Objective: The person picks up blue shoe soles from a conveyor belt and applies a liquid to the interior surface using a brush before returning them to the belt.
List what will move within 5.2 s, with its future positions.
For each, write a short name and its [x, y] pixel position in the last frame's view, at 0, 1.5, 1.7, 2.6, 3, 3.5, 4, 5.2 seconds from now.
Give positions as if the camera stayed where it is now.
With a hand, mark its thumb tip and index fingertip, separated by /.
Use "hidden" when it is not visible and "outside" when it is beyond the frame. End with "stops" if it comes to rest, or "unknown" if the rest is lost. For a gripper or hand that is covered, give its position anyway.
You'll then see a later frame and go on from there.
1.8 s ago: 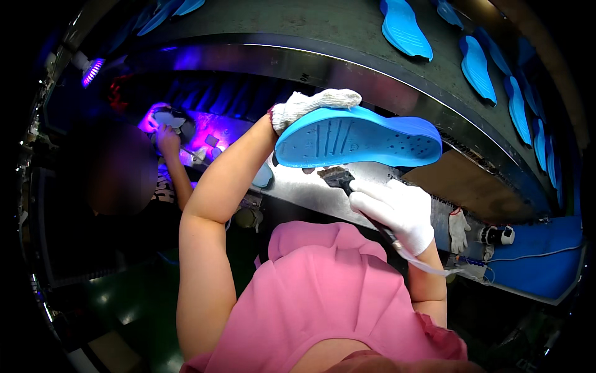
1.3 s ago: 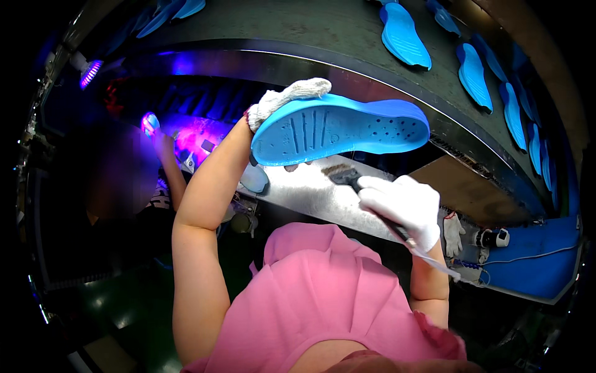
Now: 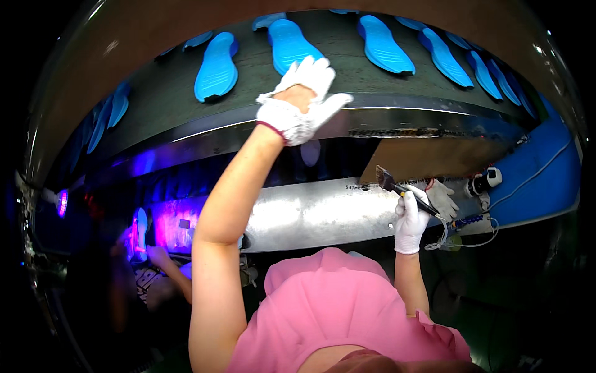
black brush with feed tube: [406, 193] [432, 229] [439, 232] [481, 208] [447, 201] [465, 168] [461, 175] [462, 199]
blue shoe sole: [294, 48] [353, 48] stops
blue shoe sole: [445, 58] [445, 58] [446, 62] [443, 124] [444, 148] [447, 166] [449, 157] [452, 171]
left hand: [344, 101]/[330, 69] [455, 98]/[462, 77] [458, 87]/[457, 71] [420, 113]/[458, 135] [417, 143]/[451, 155] [422, 159]/[449, 171] [423, 153]/[451, 156] [427, 158]/[456, 174]
right hand: [409, 194]/[407, 189] [438, 233]/[435, 226] [443, 236]/[441, 229] [491, 213]/[485, 202] [445, 206]/[451, 202] [464, 175]/[469, 167] [455, 185]/[463, 174] [471, 204]/[467, 194]

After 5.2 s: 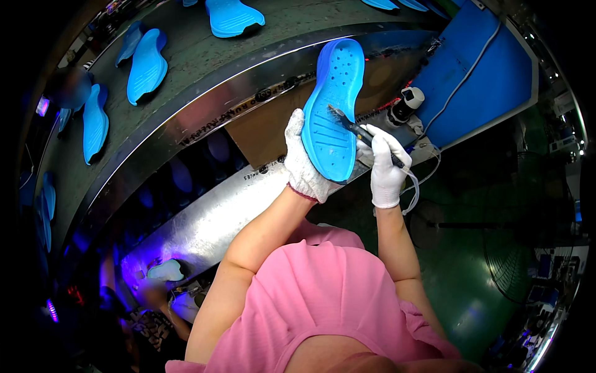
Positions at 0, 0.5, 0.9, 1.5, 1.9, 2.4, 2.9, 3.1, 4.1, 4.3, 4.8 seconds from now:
black brush with feed tube: [363, 135] [366, 106] [355, 102] [357, 130] [374, 166] [352, 108] [360, 114] [346, 138] [322, 180] [347, 160] [331, 136]
blue shoe sole: [333, 110] [337, 114] [338, 120] [334, 114] [332, 106] [326, 116] [324, 112] [301, 100] [291, 101] [302, 102] [298, 106]
left hand: [293, 111]/[342, 110] [299, 114]/[346, 112] [303, 115]/[343, 108] [291, 114]/[336, 106] [288, 110]/[341, 105] [278, 123]/[326, 111] [273, 127]/[320, 114] [250, 119]/[310, 98] [242, 108]/[307, 96] [247, 110]/[309, 99] [241, 113]/[294, 96]
right hand: [376, 136]/[368, 126] [387, 107]/[373, 101] [352, 112]/[357, 98] [362, 163]/[353, 143] [389, 166]/[376, 157] [349, 126]/[348, 110] [374, 121]/[368, 107] [356, 147]/[356, 135] [334, 201]/[328, 181] [358, 173]/[348, 153] [335, 171]/[323, 149]

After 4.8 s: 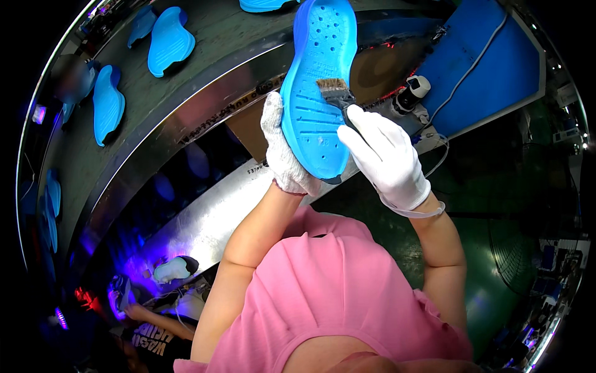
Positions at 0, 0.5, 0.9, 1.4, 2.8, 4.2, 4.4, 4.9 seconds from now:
black brush with feed tube: [354, 116] [369, 129] [350, 142] [348, 95] [411, 172] [393, 179] [371, 150] [255, 199]
blue shoe sole: [319, 89] [328, 89] [313, 90] [327, 108] outside stops
left hand: [264, 94]/[314, 80] [270, 102]/[322, 92] [263, 100]/[328, 87] [289, 122]/[326, 110] [411, 25]/[407, 27] [374, 50]/[363, 35] [262, 131]/[258, 120] [67, 219]/[57, 215]
right hand: [358, 150]/[347, 128] [371, 145]/[370, 123] [363, 147]/[355, 128] [341, 116]/[349, 90] [437, 174]/[419, 167] [405, 186]/[399, 174] [386, 158]/[376, 144] [255, 200]/[255, 187]

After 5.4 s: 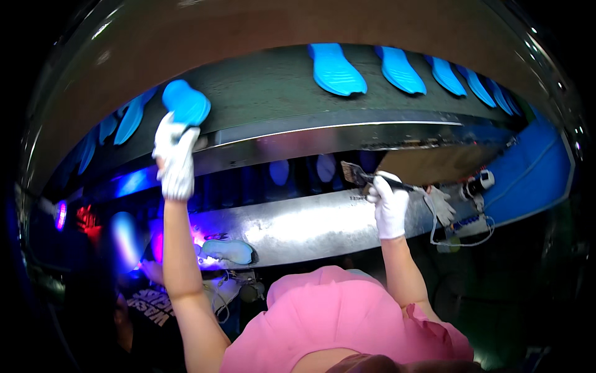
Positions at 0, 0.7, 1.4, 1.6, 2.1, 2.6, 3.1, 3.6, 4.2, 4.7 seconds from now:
black brush with feed tube: [374, 180] [370, 168] [348, 240] [351, 232] [360, 227] [339, 246] [353, 237] [366, 227] [374, 224] [375, 224]
blue shoe sole: [186, 104] [268, 168] [319, 181] [323, 180] [314, 179] [336, 192] [335, 191] [322, 185] [297, 188] hidden
blue shoe sole: [133, 117] [133, 117] [133, 117] [133, 117] [133, 117] [133, 117] [133, 117] [133, 117] [133, 117] [120, 126]
left hand: [190, 133]/[183, 125] [234, 196]/[298, 171] [280, 212]/[314, 189] [278, 211]/[327, 190] [266, 200]/[323, 175] [281, 173]/[326, 181] [298, 168]/[306, 167] [275, 162]/[288, 160] [237, 180]/[287, 176] [144, 88]/[136, 82]
right hand: [376, 179]/[376, 173] [376, 163]/[371, 159] [346, 233]/[345, 224] [350, 229]/[352, 222] [340, 249]/[344, 235] [340, 253]/[330, 245] [354, 239]/[347, 235] [365, 232]/[359, 226] [372, 240]/[374, 223] [374, 231]/[378, 219]

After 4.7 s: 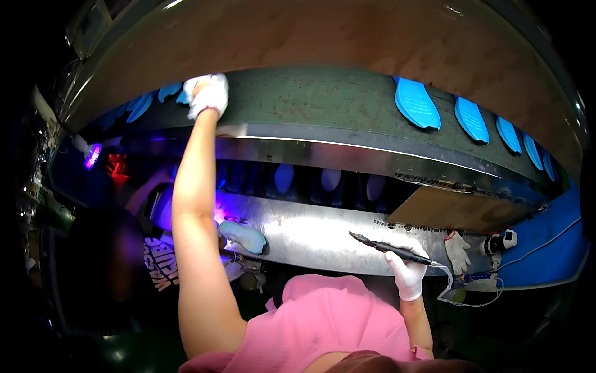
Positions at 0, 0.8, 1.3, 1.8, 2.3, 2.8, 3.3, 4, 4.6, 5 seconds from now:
black brush with feed tube: [389, 249] [407, 221] [372, 188] [361, 218] [372, 221] [336, 257] [331, 264] [358, 242] [371, 253] [390, 239]
blue shoe sole: [188, 94] [232, 128] [300, 172] [348, 191] [335, 191] [326, 181] [351, 211] [339, 200] [332, 157] [361, 102]
left hand: [217, 67]/[210, 59] [177, 171]/[198, 145] [250, 195]/[318, 179] [297, 209]/[339, 197] [281, 205]/[341, 191] [275, 184]/[340, 178] [318, 182]/[334, 182] [313, 161]/[326, 163] [290, 115]/[351, 138] [282, 95]/[295, 95]
right hand: [386, 255]/[394, 246] [406, 220]/[408, 215] [369, 189]/[374, 182] [349, 227]/[354, 219] [345, 234]/[352, 226] [323, 259]/[328, 247] [335, 266]/[327, 260] [357, 258]/[353, 249] [366, 261]/[371, 250] [385, 245]/[390, 236]

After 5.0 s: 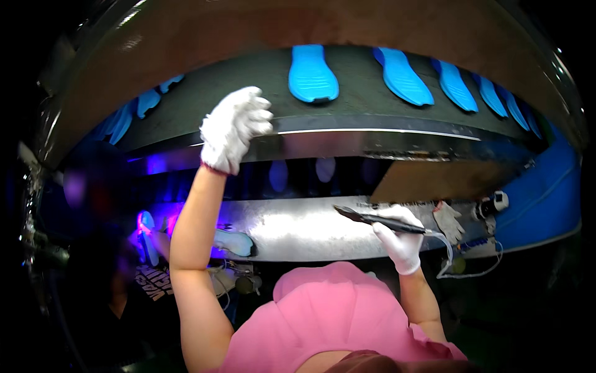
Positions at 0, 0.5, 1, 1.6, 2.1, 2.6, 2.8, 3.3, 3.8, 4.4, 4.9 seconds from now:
black brush with feed tube: [377, 220] [365, 231] [375, 204] [354, 186] [336, 205] [314, 261] [319, 249] [320, 242] [319, 246] [334, 236] [362, 201]
blue shoe sole: [170, 83] [184, 92] [195, 100] [243, 185] [287, 191] [286, 185] [283, 185] [313, 199] [298, 214] [287, 207] [247, 198]
left hand: [243, 93]/[257, 91] [183, 95]/[180, 90] [193, 117]/[191, 116] [216, 188]/[274, 165] [252, 198]/[302, 176] [250, 188]/[319, 177] [248, 178]/[311, 167] [288, 165]/[313, 175] [295, 184]/[311, 172] [275, 169]/[300, 192] [234, 214]/[293, 186]
right hand: [372, 227]/[376, 217] [356, 233]/[362, 225] [370, 208]/[375, 200] [359, 184]/[359, 178] [319, 217]/[319, 207] [313, 257]/[313, 250] [311, 254]/[311, 242] [321, 255]/[309, 250] [326, 253]/[317, 248] [345, 248]/[332, 244] [345, 204]/[351, 189]

